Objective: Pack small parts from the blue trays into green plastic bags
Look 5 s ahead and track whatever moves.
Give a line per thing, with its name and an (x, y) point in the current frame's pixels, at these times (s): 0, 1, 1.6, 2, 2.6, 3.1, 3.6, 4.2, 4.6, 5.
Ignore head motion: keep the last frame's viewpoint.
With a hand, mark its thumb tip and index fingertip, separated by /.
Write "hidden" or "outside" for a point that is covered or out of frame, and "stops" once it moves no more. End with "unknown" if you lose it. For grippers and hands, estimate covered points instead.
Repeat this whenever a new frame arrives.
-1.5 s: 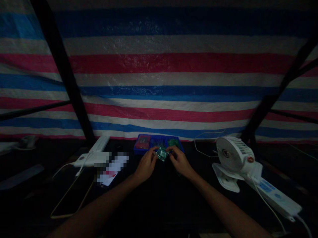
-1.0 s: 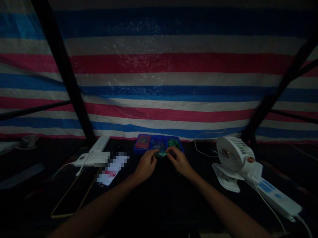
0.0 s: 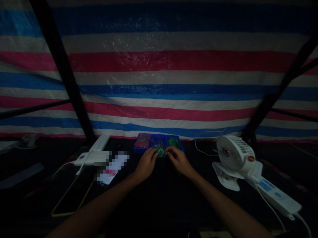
left hand: (157, 154)/(160, 152) (158, 155)/(159, 151) (158, 154)/(159, 157) (156, 153)/(158, 149) (156, 154)/(160, 151) (159, 154)/(159, 156) (160, 156)/(159, 159) (159, 154)/(158, 162) (157, 153)/(159, 149) (155, 153)/(160, 147)

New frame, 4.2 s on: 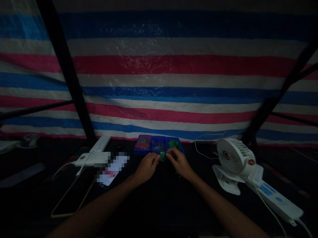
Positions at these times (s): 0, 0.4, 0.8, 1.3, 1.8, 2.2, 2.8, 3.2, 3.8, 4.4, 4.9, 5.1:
small green plastic bag: (162, 157) (162, 155) (161, 155) (169, 146) (174, 145) (172, 145) hidden hidden hidden hidden hidden hidden
small green plastic bag: hidden hidden hidden (178, 173) (178, 173) (178, 173) (178, 173) (178, 173) (175, 172) (176, 167) (173, 166) (172, 166)
left hand: (159, 156)/(158, 164) (158, 155)/(159, 151) (156, 155)/(160, 149) (158, 155)/(160, 151) (159, 157)/(162, 156) (163, 162)/(166, 163) (170, 180)/(176, 170) (169, 178)/(174, 172) (168, 174)/(172, 171) (167, 171)/(168, 171) (170, 177)/(169, 172) (172, 178)/(169, 174)
right hand: (168, 154)/(167, 155) (169, 154)/(167, 152) (167, 156)/(166, 154) (174, 149)/(174, 149) (180, 147)/(180, 143) (178, 148)/(177, 147) (180, 147)/(179, 147) (174, 151)/(175, 156) (168, 161)/(169, 164) (173, 153)/(173, 160) (172, 151)/(172, 164) (170, 153)/(170, 165)

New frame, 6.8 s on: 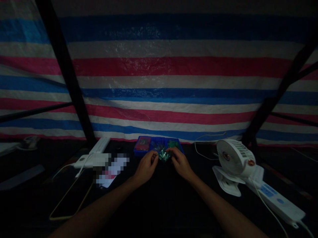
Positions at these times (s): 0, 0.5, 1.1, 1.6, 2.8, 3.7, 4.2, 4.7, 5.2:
left hand: (158, 157)/(159, 157) (158, 157)/(159, 155) (158, 158)/(160, 157) (159, 159)/(160, 151) (158, 157)/(160, 154) (157, 156)/(158, 157) (157, 157)/(158, 150) (159, 160)/(163, 154) (159, 158)/(163, 153)

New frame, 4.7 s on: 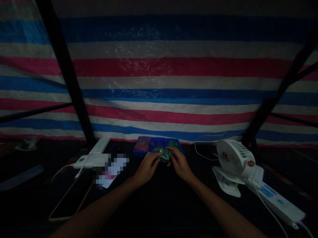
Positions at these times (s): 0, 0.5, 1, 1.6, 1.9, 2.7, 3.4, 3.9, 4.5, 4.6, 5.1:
small green plastic bag: (164, 156) (163, 156) (163, 155) (164, 156) (163, 158) (161, 159) (160, 155) (161, 161) (163, 164) (161, 163) (163, 164)
left hand: (159, 160)/(163, 154) (158, 159)/(163, 153) (160, 159)/(162, 156) (159, 161)/(162, 154) (159, 159)/(162, 157) (158, 156)/(160, 158) (159, 156)/(158, 161) (159, 156)/(160, 160) (162, 161)/(161, 165) (159, 156)/(160, 161) (162, 160)/(161, 164)
right hand: (171, 155)/(166, 149) (170, 156)/(164, 153) (168, 155)/(166, 154) (170, 155)/(164, 152) (167, 157)/(164, 153) (166, 157)/(164, 156) (165, 158)/(165, 158) (165, 157)/(166, 161) (164, 158)/(165, 161) (163, 160)/(165, 162) (166, 157)/(166, 161)

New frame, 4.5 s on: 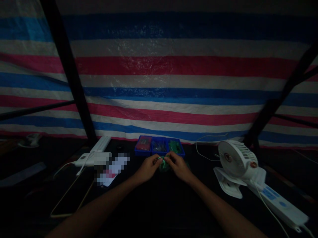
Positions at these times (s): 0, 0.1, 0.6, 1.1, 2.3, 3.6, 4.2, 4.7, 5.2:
small green plastic bag: (163, 164) (162, 162) (164, 164) (161, 158) (163, 154) (163, 156) (163, 158) (164, 156) (163, 155)
left hand: (163, 160)/(162, 164) (160, 156)/(160, 160) (163, 160)/(162, 163) (158, 154)/(158, 156) (159, 155)/(160, 157) (157, 156)/(162, 153) (158, 156)/(158, 150) (159, 159)/(161, 153) (160, 157)/(159, 156)
right hand: (165, 158)/(166, 160) (164, 160)/(166, 162) (167, 157)/(167, 160) (165, 159)/(167, 160) (168, 155)/(167, 154) (169, 155)/(166, 154) (168, 155)/(170, 151) (170, 154)/(167, 153) (168, 155)/(168, 155)

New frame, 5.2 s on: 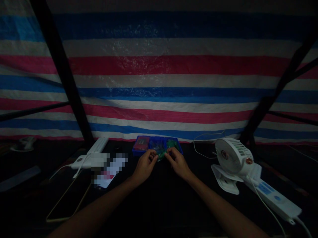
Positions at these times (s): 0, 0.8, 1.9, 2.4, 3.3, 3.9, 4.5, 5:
small green plastic bag: (160, 155) (161, 154) (165, 153) (174, 145) (171, 145) hidden hidden hidden
left hand: (158, 156)/(157, 155) (155, 158)/(158, 153) (157, 155)/(158, 156) (157, 156)/(158, 157) (158, 157)/(159, 158) (158, 157)/(159, 158) (159, 159)/(161, 160) (159, 160)/(161, 162)
right hand: (166, 154)/(166, 155) (168, 155)/(162, 152) (172, 151)/(167, 150) (179, 146)/(179, 141) (178, 147)/(175, 145) (169, 157)/(169, 162) (170, 156)/(169, 160) (165, 163)/(162, 165)

